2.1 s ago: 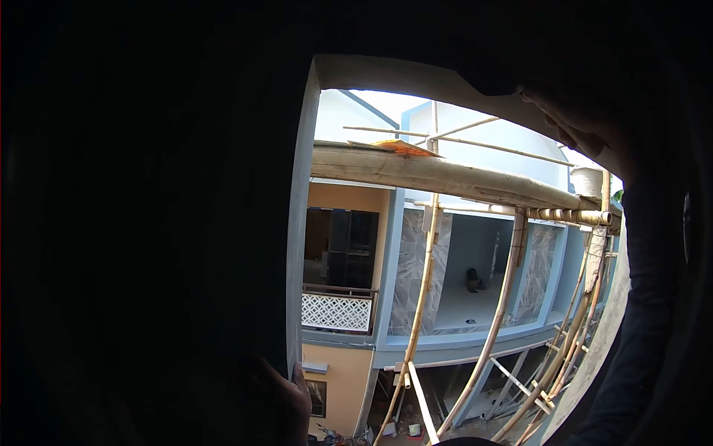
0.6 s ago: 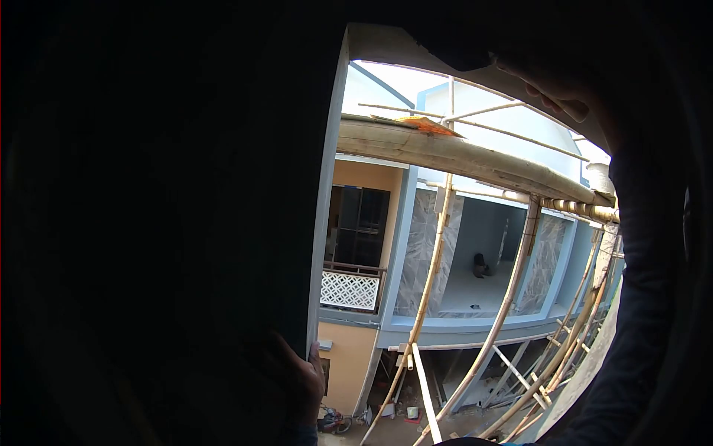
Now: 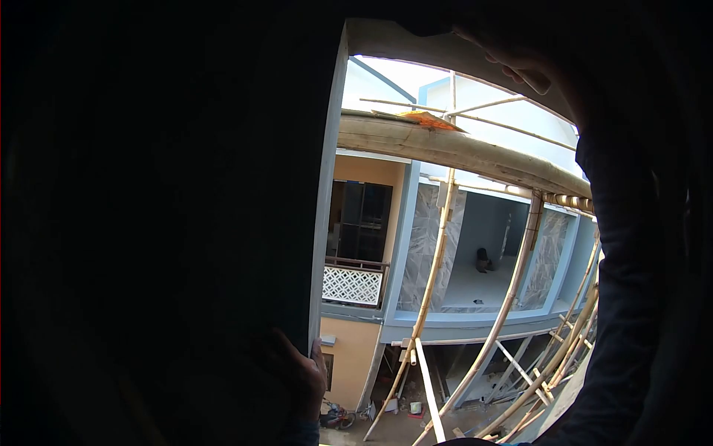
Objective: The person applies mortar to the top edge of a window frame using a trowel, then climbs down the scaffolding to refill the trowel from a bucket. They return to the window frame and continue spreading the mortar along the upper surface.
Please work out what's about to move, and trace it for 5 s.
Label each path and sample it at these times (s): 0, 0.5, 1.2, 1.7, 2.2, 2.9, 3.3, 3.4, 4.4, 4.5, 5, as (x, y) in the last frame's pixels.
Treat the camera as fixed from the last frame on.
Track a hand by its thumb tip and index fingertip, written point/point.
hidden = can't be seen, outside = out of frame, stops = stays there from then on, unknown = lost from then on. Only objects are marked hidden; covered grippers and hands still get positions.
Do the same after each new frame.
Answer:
metal trowel with wooden handle: (439, 25) (513, 48) (444, 47) (487, 45) (505, 56) (565, 97) (530, 80) (547, 87) (450, 36) (487, 35) (406, 39)
right hand: (468, 22)/(479, 33) (531, 55)/(536, 57) (480, 55)/(488, 64) (515, 60)/(521, 63) (533, 68)/(536, 76) (580, 106)/(579, 101) (554, 93)/(552, 78) (569, 97)/(567, 90) (490, 22)/(499, 22) (512, 26)/(519, 28) (434, 15)/(450, 14)

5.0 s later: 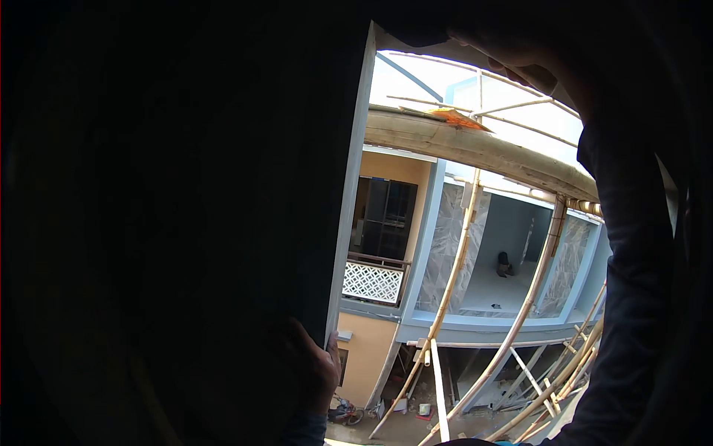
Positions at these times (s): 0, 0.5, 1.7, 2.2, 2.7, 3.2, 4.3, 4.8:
metal trowel with wooden handle: (433, 33) (439, 24) (421, 27) (504, 46) (544, 76) (545, 80) (563, 100) (579, 98)
right hand: (461, 10)/(476, 10) (472, 10)/(485, 13) (424, 10)/(445, 11) (523, 49)/(531, 52) (556, 89)/(561, 97) (563, 103)/(568, 105) (577, 117)/(577, 128) (595, 122)/(595, 117)

